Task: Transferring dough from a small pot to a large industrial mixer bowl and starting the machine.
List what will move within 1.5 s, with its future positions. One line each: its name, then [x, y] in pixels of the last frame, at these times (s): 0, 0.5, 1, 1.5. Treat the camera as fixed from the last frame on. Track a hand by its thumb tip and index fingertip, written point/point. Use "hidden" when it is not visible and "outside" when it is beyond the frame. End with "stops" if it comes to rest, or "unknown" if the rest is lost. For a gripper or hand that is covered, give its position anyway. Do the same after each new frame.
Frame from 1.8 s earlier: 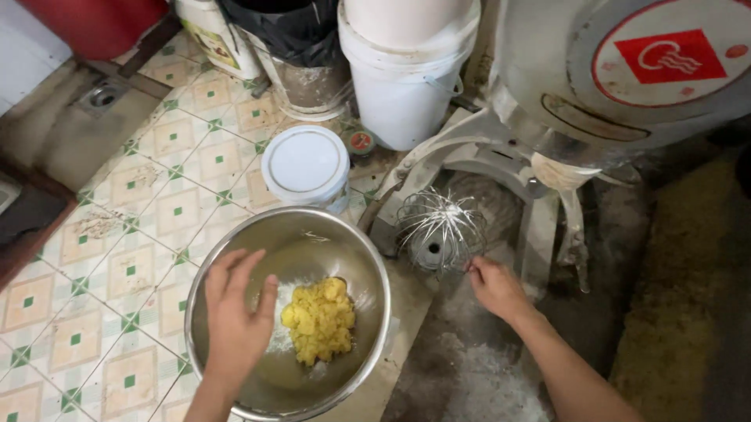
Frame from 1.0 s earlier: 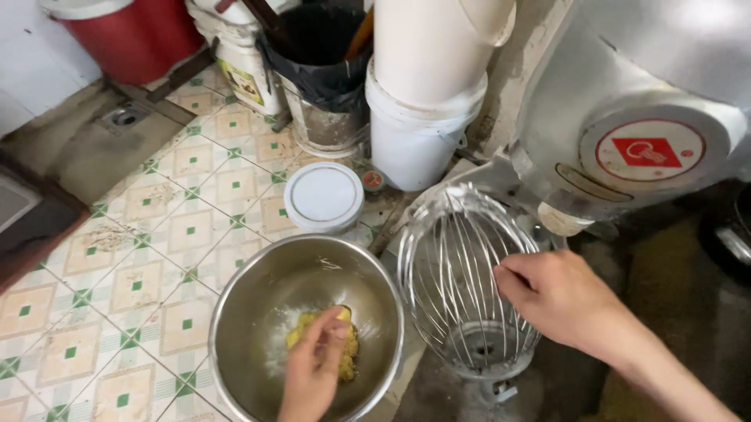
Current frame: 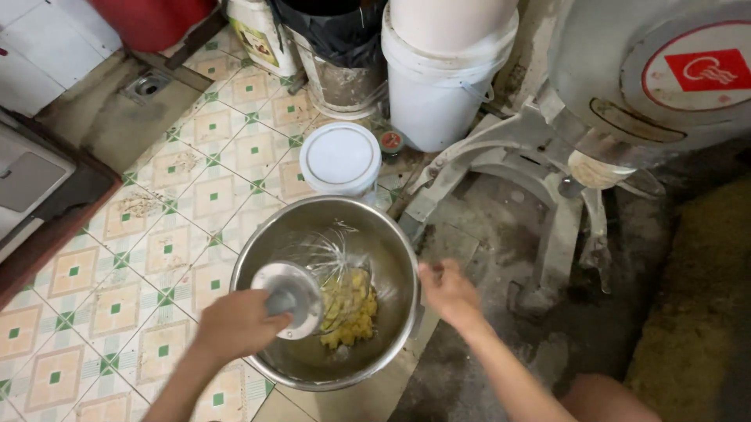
wire whisk attachment: [311, 287] [325, 301] [340, 304] [340, 304]
steel mixing bowl with yellow dough: [325, 292] [321, 294] [330, 294] [355, 281]
left hand: [289, 318]/[275, 324] [284, 343]/[288, 334] [270, 247]/[245, 230] [293, 222]/[265, 240]
right hand: [418, 265]/[426, 276] [407, 290]/[411, 304] [411, 314]/[410, 305] [449, 302]/[435, 321]

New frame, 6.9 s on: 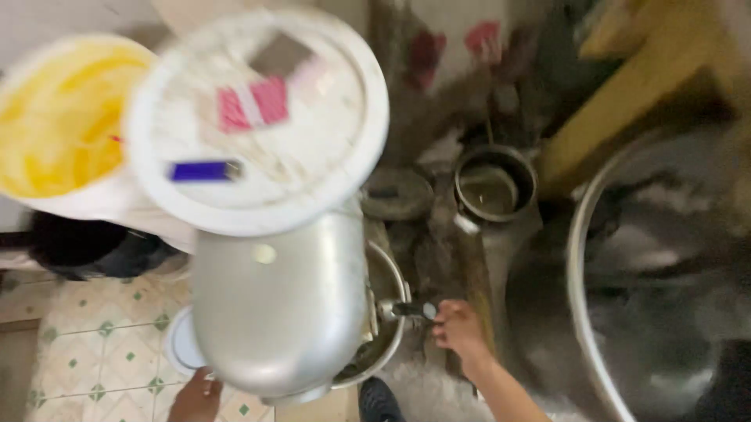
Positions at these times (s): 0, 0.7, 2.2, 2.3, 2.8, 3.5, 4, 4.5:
wire whisk attachment: hidden hidden hidden hidden hidden [321, 368] [337, 325] [343, 315]
white bucket lid with lighter and packets: [256, 121] [323, 141] [131, 139] [100, 123] [75, 114] stops
black mixer gear lever: [413, 309] [397, 311] stops
left hand: [209, 367]/[204, 364] [186, 161]/[191, 173] outside outside outside [286, 400]/[293, 386] [370, 355]/[356, 330] [349, 316]/[348, 309]
right hand: [443, 307]/[439, 307] [376, 120]/[403, 119] [169, 122]/[213, 114] [142, 115]/[174, 121] outside [445, 333]/[459, 356] [389, 292]/[394, 282] [359, 287]/[370, 272]

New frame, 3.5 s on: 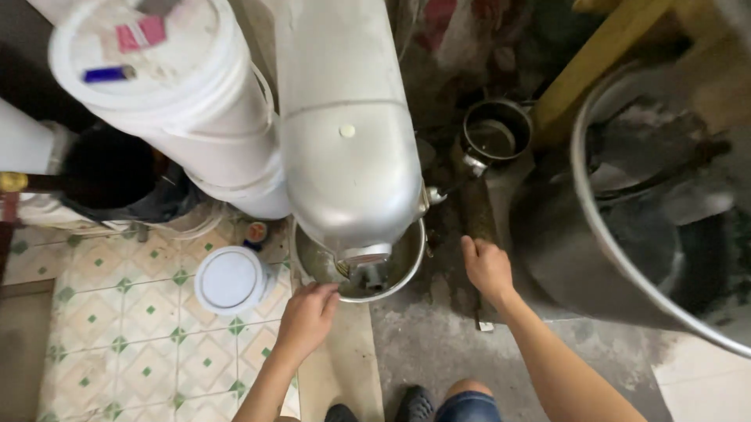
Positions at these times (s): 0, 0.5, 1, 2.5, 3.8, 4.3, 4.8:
wire whisk attachment: [361, 272] [362, 255] [365, 250] [372, 243] [373, 247] [373, 248] [360, 262]
left hand: [335, 296]/[338, 288] [393, 277]/[377, 261] [375, 243]/[371, 241] [359, 244]/[353, 248] [354, 252]/[358, 247] [354, 247]/[361, 246] [315, 235]/[319, 230]
right hand: [464, 242]/[475, 261] [410, 221]/[413, 213] [376, 228]/[384, 217] [375, 217]/[381, 207] [386, 216]/[390, 216] [390, 213]/[391, 213] [393, 258]/[390, 254]

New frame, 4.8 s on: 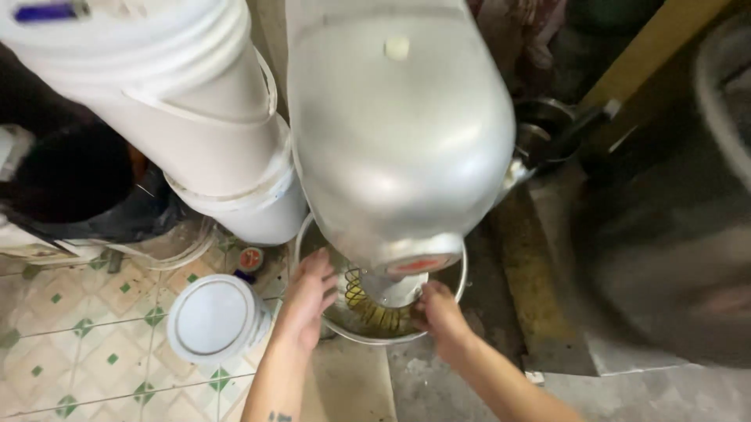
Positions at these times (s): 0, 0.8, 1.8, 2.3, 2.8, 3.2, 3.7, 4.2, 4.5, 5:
mixer bowl-lift crank handle: hidden outside [432, 140] [437, 133] [447, 143] [437, 163] [441, 158] [444, 154] [429, 131] [426, 134]
left hand: [325, 254]/[329, 250] outside outside outside outside outside outside outside outside outside
right hand: [426, 289]/[420, 284] [595, 91]/[587, 90] [429, 155]/[429, 162] [435, 160]/[441, 167] [437, 172]/[445, 177] [435, 176]/[435, 183] [437, 171]/[437, 182] [426, 173]/[441, 173] [428, 146]/[425, 155] [425, 149]/[423, 151]

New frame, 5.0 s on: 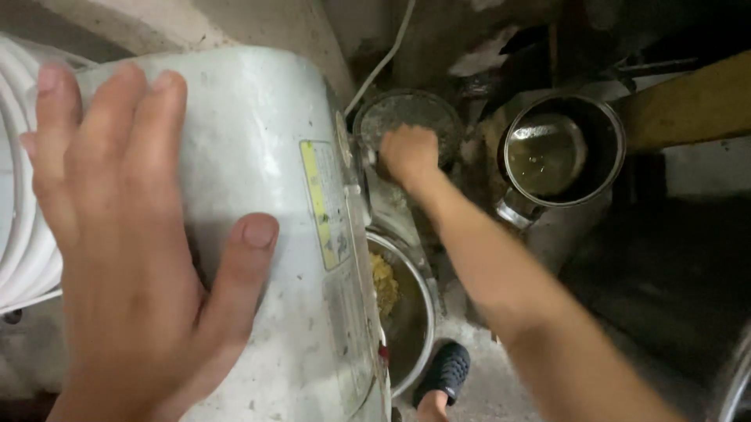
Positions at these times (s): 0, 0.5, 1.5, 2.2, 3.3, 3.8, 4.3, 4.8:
mixer bowl-lift crank handle: [395, 154] [396, 148] [404, 201] [394, 215] [394, 215] [394, 215] [394, 215] hidden
left hand: [257, 231]/[163, 92] [268, 222]/[181, 88] [271, 216]/[185, 84] [203, 241]/[78, 127] outside/[232, 402] outside/[226, 408] outside/[229, 403] outside/[222, 385]
right hand: [398, 157]/[397, 157] [398, 145]/[398, 155] [406, 196]/[405, 196] [397, 407]/outside [401, 376]/[394, 362] [409, 368]/[408, 344] [492, 332]/[487, 308] outside

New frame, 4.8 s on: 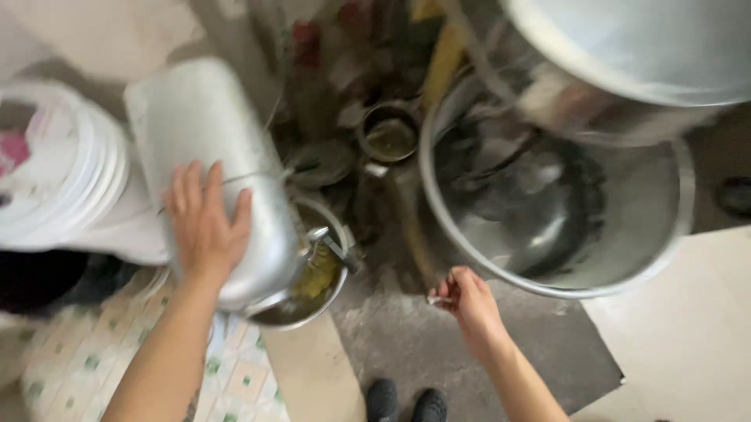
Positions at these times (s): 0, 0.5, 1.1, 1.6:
left hand: [246, 193]/[218, 165] outside outside outside
right hand: [452, 275]/[455, 288] outside/[728, 324] outside outside

